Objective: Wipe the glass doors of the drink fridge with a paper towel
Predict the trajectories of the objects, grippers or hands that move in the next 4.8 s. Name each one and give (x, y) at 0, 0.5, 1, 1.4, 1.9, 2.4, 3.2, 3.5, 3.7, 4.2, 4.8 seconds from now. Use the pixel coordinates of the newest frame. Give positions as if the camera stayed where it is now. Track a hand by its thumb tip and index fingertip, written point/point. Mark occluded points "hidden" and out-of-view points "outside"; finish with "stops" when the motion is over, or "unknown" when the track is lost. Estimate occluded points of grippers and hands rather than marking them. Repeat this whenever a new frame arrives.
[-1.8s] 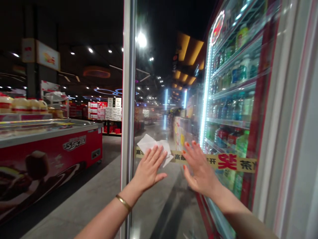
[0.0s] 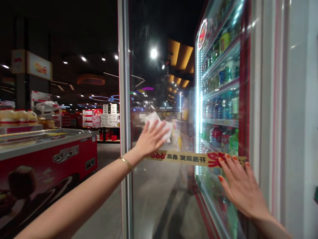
white paper towel: (158, 127) (156, 112) (189, 138) (201, 121) (232, 153) (162, 201) (139, 151) (140, 208) (140, 225) (176, 189) (181, 221)
left hand: (168, 148)/(175, 136) (172, 132)/(175, 117) (187, 149)/(195, 136) (208, 137)/(215, 120) (224, 164)/(238, 148) (160, 208)/(168, 196) (150, 161)/(144, 147) (150, 214)/(149, 200) (149, 231)/(154, 216) (179, 206)/(185, 192) (182, 225)/(193, 218)
right hand: (216, 177)/(219, 160) (214, 174)/(218, 159) (215, 174)/(222, 161) (219, 176)/(229, 166) (224, 180)/(239, 171) (214, 178)/(218, 165) (214, 179)/(215, 166) stops

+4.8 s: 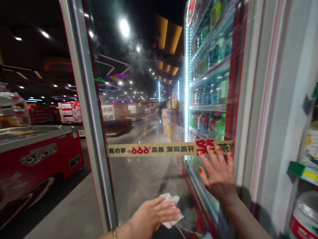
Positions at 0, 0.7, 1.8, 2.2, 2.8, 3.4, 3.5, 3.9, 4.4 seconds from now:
white paper towel: (169, 210) (145, 138) (126, 168) (149, 210) (173, 186) (188, 170) (167, 119) (199, 181) (216, 133)
left hand: (171, 213)/(182, 205) (160, 154)/(160, 138) (138, 176)/(134, 162) (159, 213)/(160, 199) (175, 197)/(184, 181) (186, 181)/(198, 168) (175, 139)/(182, 122) (197, 192)/(211, 181) (219, 151)/(227, 133)
right hand: (200, 167)/(200, 153) (198, 166)/(197, 153) (201, 166)/(200, 154) (202, 167)/(201, 155) (200, 167)/(205, 155) (210, 178)/(217, 161) (209, 178)/(216, 162) (212, 180)/(220, 164) (219, 178)/(235, 159)

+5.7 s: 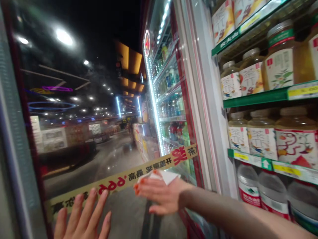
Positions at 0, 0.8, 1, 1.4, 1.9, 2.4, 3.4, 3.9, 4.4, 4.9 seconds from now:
white paper towel: hidden (146, 160) (155, 100) (121, 125) (144, 91) (189, 149) hidden hidden (171, 187) (145, 185)
left hand: (113, 206)/(108, 186) (118, 198)/(112, 182) (119, 197)/(114, 182) (119, 196)/(115, 180) (119, 200)/(116, 182) (118, 199)/(113, 183) (117, 206)/(111, 189) stops

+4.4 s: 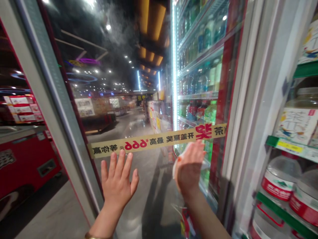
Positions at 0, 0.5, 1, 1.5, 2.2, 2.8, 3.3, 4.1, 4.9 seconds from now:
white paper towel: (187, 161) (164, 154) (158, 146) (155, 141) (190, 92) (129, 139) (152, 124) (150, 117) (221, 138)
left hand: (137, 167)/(132, 154) (137, 167)/(131, 155) (138, 168)/(132, 156) (137, 168)/(131, 155) (138, 168)/(132, 155) (139, 170)/(133, 156) (139, 172)/(132, 160) (130, 184)/(124, 174) (136, 183)/(126, 172)
right hand: (177, 163)/(185, 148) (163, 156)/(155, 143) (154, 143)/(144, 132) (153, 130)/(139, 116) (172, 102)/(177, 73) (121, 135)/(100, 125) (140, 147)/(124, 138) (143, 141)/(126, 129) (195, 155)/(204, 141)

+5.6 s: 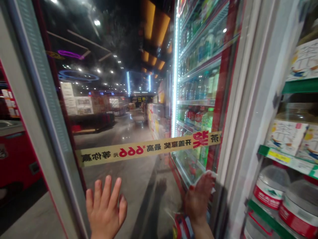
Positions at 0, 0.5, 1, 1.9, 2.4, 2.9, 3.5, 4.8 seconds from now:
white paper towel: (205, 182) (204, 200) (202, 170) (198, 106) (187, 112) (130, 118) (110, 125) (204, 163)
left hand: (123, 194)/(119, 184) (123, 194)/(118, 183) (124, 195)/(119, 184) (126, 195)/(121, 183) (127, 194)/(122, 182) (126, 194)/(120, 183) (126, 195)/(119, 185) (121, 188)/(114, 176)
right hand: (183, 191)/(193, 182) (184, 200)/(200, 194) unknown

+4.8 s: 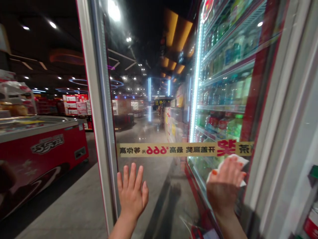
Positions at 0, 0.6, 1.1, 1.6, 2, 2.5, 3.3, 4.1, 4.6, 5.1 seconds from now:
white paper towel: (230, 171) (229, 175) (221, 178) (226, 202) (235, 176) (209, 136) (126, 166) (144, 158) (164, 165) (171, 176)
left hand: (144, 180)/(141, 167) (144, 182)/(142, 169) (145, 182)/(141, 171) (142, 182)/(140, 171) (143, 182)/(140, 171) (146, 184)/(142, 172) (133, 202)/(114, 190) (149, 168)/(142, 148) (165, 163)/(169, 149) (180, 183)/(195, 181)
right hand: (208, 170)/(224, 158) (209, 175)/(229, 164) (194, 183)/(210, 171) (211, 204)/(233, 199) (220, 180)/(236, 169) (193, 145)/(189, 128) (129, 182)/(114, 179) (136, 177)/(130, 159) (211, 186)/(218, 176) (208, 190)/(214, 182)

